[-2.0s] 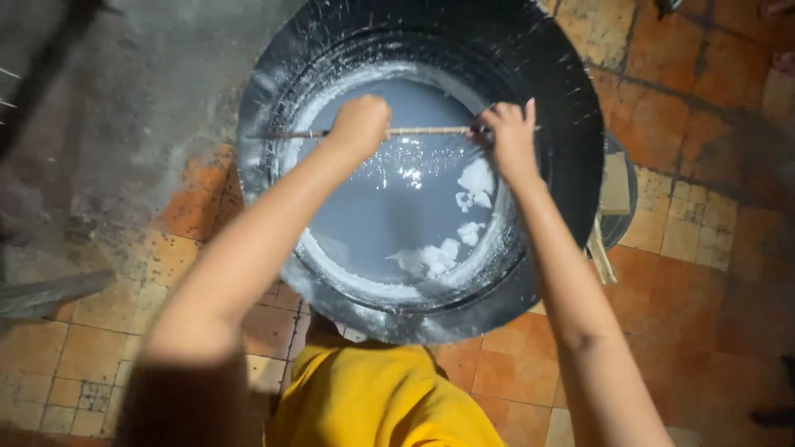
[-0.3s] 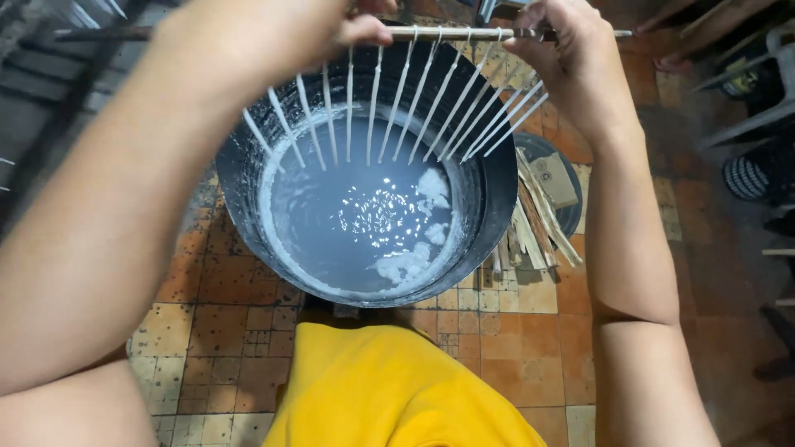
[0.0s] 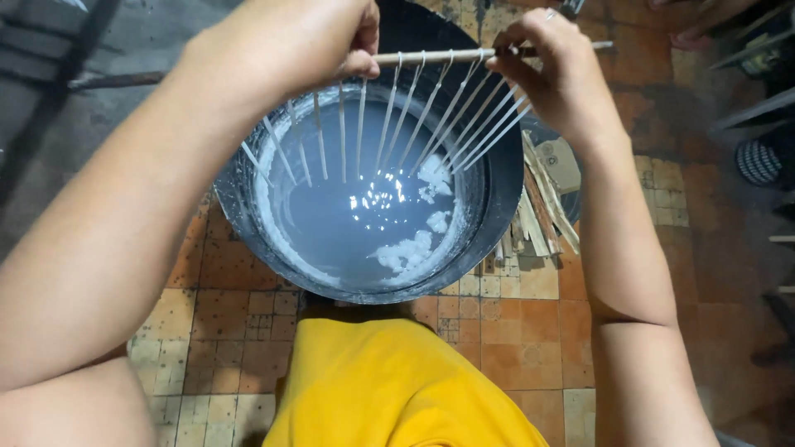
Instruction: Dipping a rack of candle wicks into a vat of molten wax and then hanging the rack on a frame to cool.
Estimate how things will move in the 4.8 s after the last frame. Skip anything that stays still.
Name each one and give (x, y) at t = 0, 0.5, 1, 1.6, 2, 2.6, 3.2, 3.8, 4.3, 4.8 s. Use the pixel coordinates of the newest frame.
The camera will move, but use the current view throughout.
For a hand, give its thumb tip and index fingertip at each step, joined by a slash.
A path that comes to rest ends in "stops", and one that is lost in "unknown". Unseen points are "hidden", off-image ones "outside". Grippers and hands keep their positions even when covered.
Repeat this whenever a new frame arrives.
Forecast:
wooden rod with hanging candle wicks: (366, 77) (342, 92) (346, 177) (346, 189) (345, 137) (346, 40) (371, 54) (346, 119) (354, 181) (347, 145)
left hand: (369, 74)/(362, 69) (343, 97)/(340, 96) (340, 174)/(342, 174) (345, 184)/(343, 185) (341, 137)/(338, 135) (359, 33)/(347, 17) (374, 43)/(364, 35) (350, 124)/(345, 119) (351, 180)/(352, 180) (348, 147)/(345, 147)
right hand: (492, 60)/(502, 52) (401, 84)/(411, 80) (385, 171)/(390, 167) (386, 182)/(389, 177) (396, 129)/(403, 121) (472, 11)/(494, 2) (489, 34)/outside (447, 145)/(450, 138) (409, 211)/(410, 209) (420, 201)/(418, 198)

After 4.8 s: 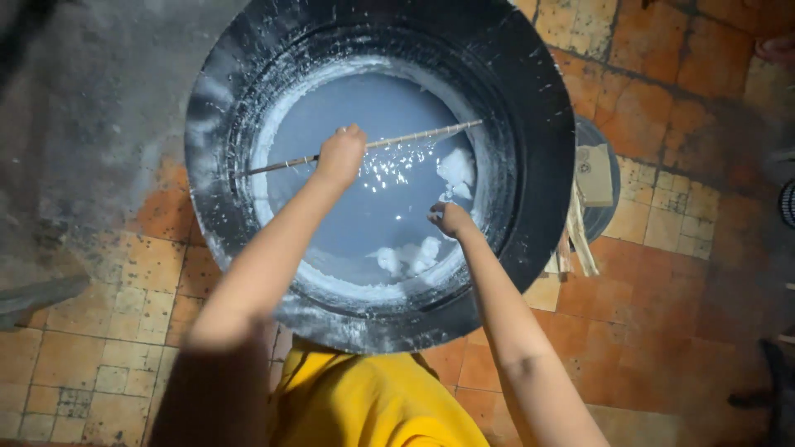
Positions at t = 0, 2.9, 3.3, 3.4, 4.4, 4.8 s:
wooden rod with hanging candle wicks: (360, 148) outside outside outside outside outside
left hand: (361, 150)/(357, 150) outside outside outside outside outside
right hand: (432, 217)/(431, 212) outside outside outside outside outside

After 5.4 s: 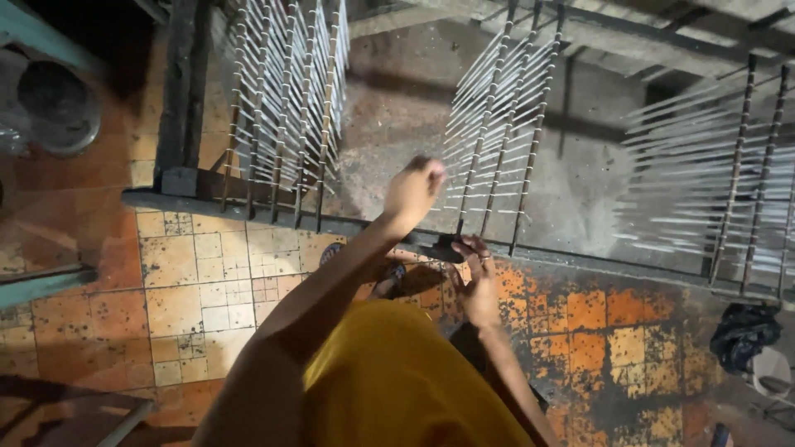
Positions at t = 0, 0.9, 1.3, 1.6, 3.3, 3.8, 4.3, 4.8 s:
wooden rod with hanging candle wicks: (483, 118) (483, 118) (483, 118) (483, 118) hidden hidden outside outside
left hand: (439, 181)/(438, 176) (291, 225)/(286, 220) (319, 221)/(308, 215) (452, 194)/(450, 187) unknown
right hand: (447, 261)/(453, 242) (319, 271)/(307, 237) (340, 265)/(339, 230) (446, 227)/(460, 197) outside outside outside outside

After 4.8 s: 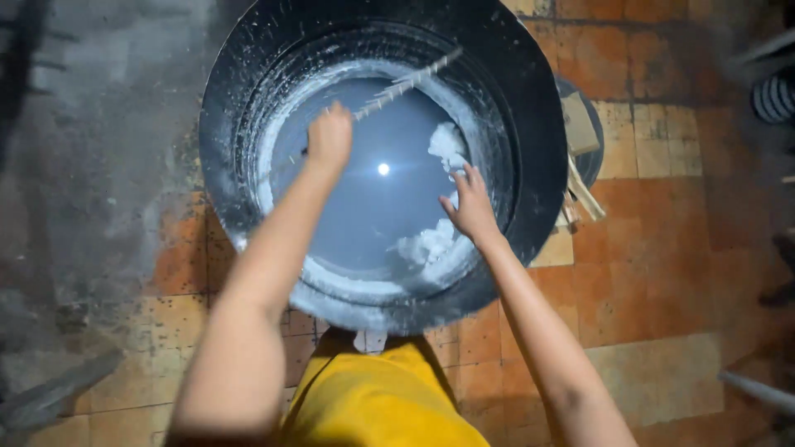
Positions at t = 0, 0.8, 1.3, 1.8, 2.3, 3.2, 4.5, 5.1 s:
wooden rod with hanging candle wicks: (358, 115) (369, 178) (366, 176) (343, 113) (367, 99) (382, 136) (361, 173) (361, 186)
left hand: (344, 120)/(341, 123) (356, 187)/(357, 190) (354, 185)/(354, 187) (320, 126)/(323, 126) (336, 95)/(329, 80) (303, 166)/(280, 126) (328, 181)/(330, 184) (336, 192)/(336, 200)
right hand: (442, 199)/(450, 176) (412, 191)/(409, 162) (414, 189)/(413, 162) (456, 83)/(470, 44) (570, 41)/(571, 14) (627, 54)/(623, 32) (418, 162)/(418, 155) (415, 172)/(418, 167)

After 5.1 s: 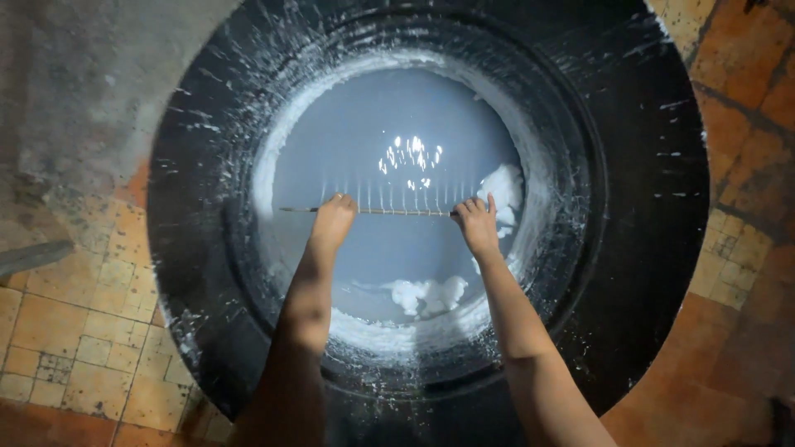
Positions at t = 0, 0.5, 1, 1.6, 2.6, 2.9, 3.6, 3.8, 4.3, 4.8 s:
wooden rod with hanging candle wicks: (383, 211) (387, 168) hidden hidden hidden hidden (447, 197) (399, 164) (383, 215) (381, 223)
left hand: (351, 205)/(347, 213) (334, 157)/(331, 158) unknown
right hand: (451, 218)/(457, 214) (534, 192)/(540, 184) unknown

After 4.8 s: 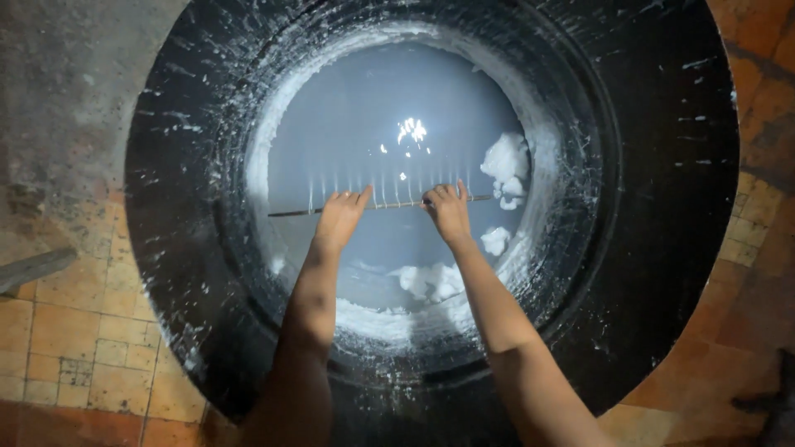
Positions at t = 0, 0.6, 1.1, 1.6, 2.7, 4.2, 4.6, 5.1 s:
wooden rod with hanging candle wicks: (381, 205) (410, 159) (520, 233) hidden (461, 234) (373, 189) (384, 177) (420, 269)
left hand: (352, 202)/(368, 189) (347, 185)/(365, 127) outside outside (440, 220)/(431, 188) (371, 195)/(368, 194) (386, 193)/(382, 192) (407, 273)/(408, 275)
right hand: (423, 206)/(427, 201) (474, 157)/(485, 143) (764, 274)/outside unknown

